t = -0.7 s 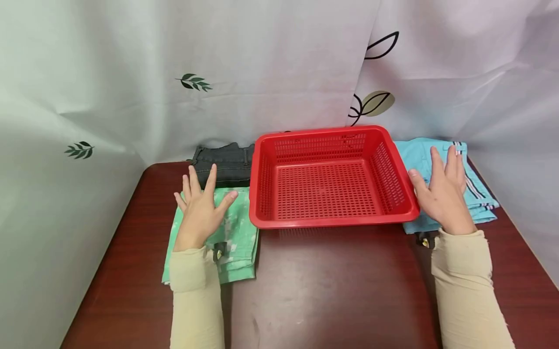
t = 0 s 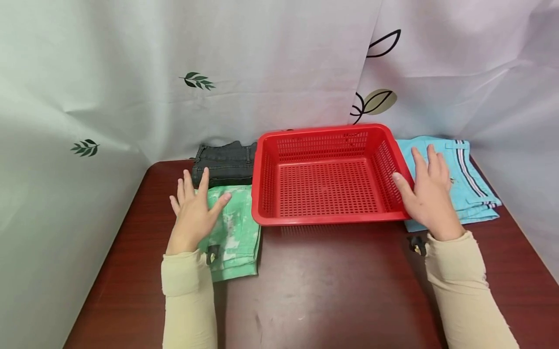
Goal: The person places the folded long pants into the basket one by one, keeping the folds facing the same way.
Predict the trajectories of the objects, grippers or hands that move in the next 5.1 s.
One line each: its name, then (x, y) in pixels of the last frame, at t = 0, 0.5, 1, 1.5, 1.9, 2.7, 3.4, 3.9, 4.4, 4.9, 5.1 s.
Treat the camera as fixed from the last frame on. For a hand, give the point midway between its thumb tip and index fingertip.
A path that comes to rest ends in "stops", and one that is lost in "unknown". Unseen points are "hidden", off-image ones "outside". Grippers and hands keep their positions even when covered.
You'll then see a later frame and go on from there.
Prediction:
right hand: (407, 161) (384, 168) (362, 177) (337, 193) (320, 202) (289, 225) (272, 251) (261, 255) (260, 245) (255, 235) (253, 232)

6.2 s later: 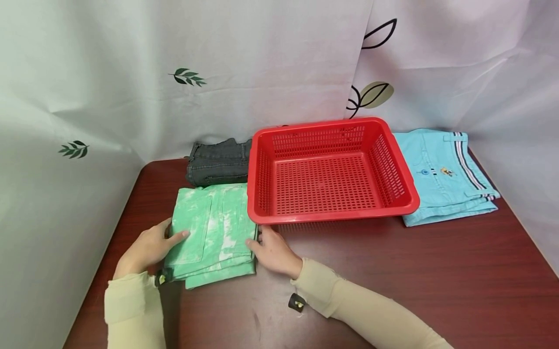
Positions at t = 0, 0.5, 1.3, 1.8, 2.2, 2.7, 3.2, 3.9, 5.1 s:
folded green tie-dye pants: (212, 231) (212, 231) (211, 232) (209, 233) (207, 234) (204, 235) (199, 236) (193, 235) (190, 224)
left hand: (171, 228) (166, 230) (162, 230) (161, 231) (159, 232) (152, 235) (146, 238) (138, 238) (133, 231)
right hand: (243, 235) (243, 230) (242, 226) (240, 227) (237, 228) (236, 229) (232, 230) (229, 228) (226, 224)

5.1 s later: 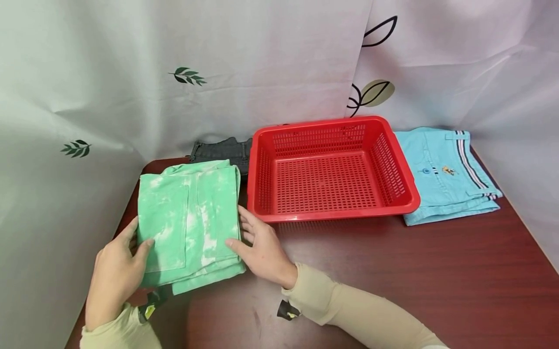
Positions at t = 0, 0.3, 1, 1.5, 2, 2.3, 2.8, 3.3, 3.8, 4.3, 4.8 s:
folded green tie-dye pants: (190, 223) (193, 218) (202, 208) (210, 199) (218, 194) (222, 191) (229, 188) (234, 184) (240, 182) (247, 178) (254, 174)
left hand: (134, 229) (139, 226) (152, 216) (159, 207) (165, 201) (169, 199) (177, 194) (182, 191) (188, 187) (195, 183) (201, 179)
right hand: (226, 222) (230, 218) (242, 207) (250, 198) (257, 191) (259, 189) unknown

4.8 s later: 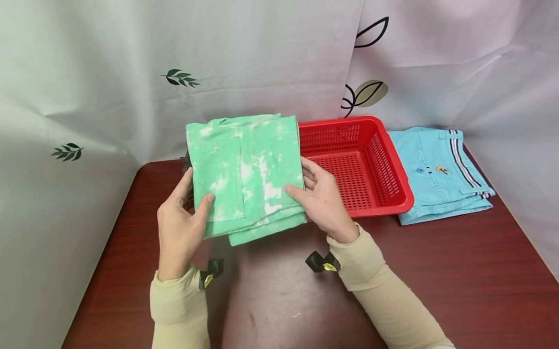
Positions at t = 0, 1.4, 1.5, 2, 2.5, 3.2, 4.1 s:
folded green tie-dye pants: (247, 175) (272, 162) (273, 161) (283, 158) (291, 156) (301, 156) (304, 160)
left hand: (194, 181) (222, 166) (224, 166) (234, 163) (243, 161) (254, 160) (259, 162)
right hand: (285, 170) (310, 157) (312, 157) (321, 152) (332, 148) (342, 144) (341, 145)

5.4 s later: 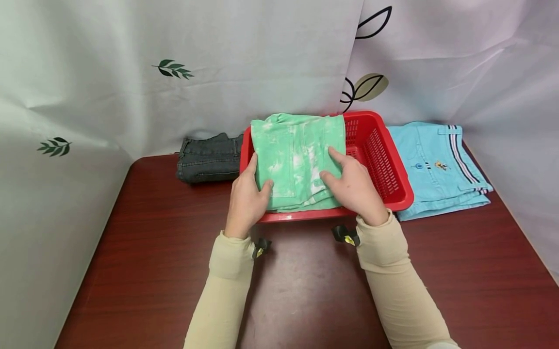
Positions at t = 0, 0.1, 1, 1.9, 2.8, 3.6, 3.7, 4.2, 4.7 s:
left hand: (258, 165) (258, 164) (259, 166) (260, 167) (260, 168) (262, 169) (263, 170) (264, 170) (268, 172)

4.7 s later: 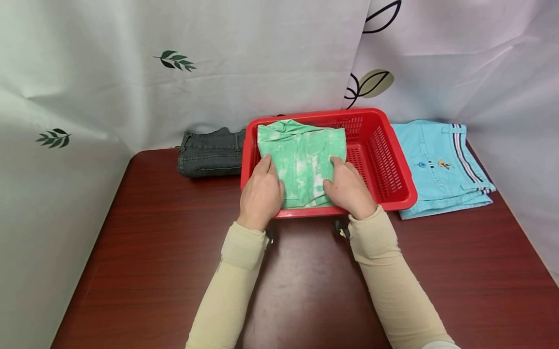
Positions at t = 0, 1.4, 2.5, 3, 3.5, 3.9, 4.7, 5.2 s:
left hand: (271, 169) (277, 178) (280, 179) (279, 173) (284, 171) (288, 172) (322, 181) (348, 195)
right hand: (328, 167) (323, 174) (318, 174) (319, 169) (327, 170) (334, 168) (386, 153) (423, 150)

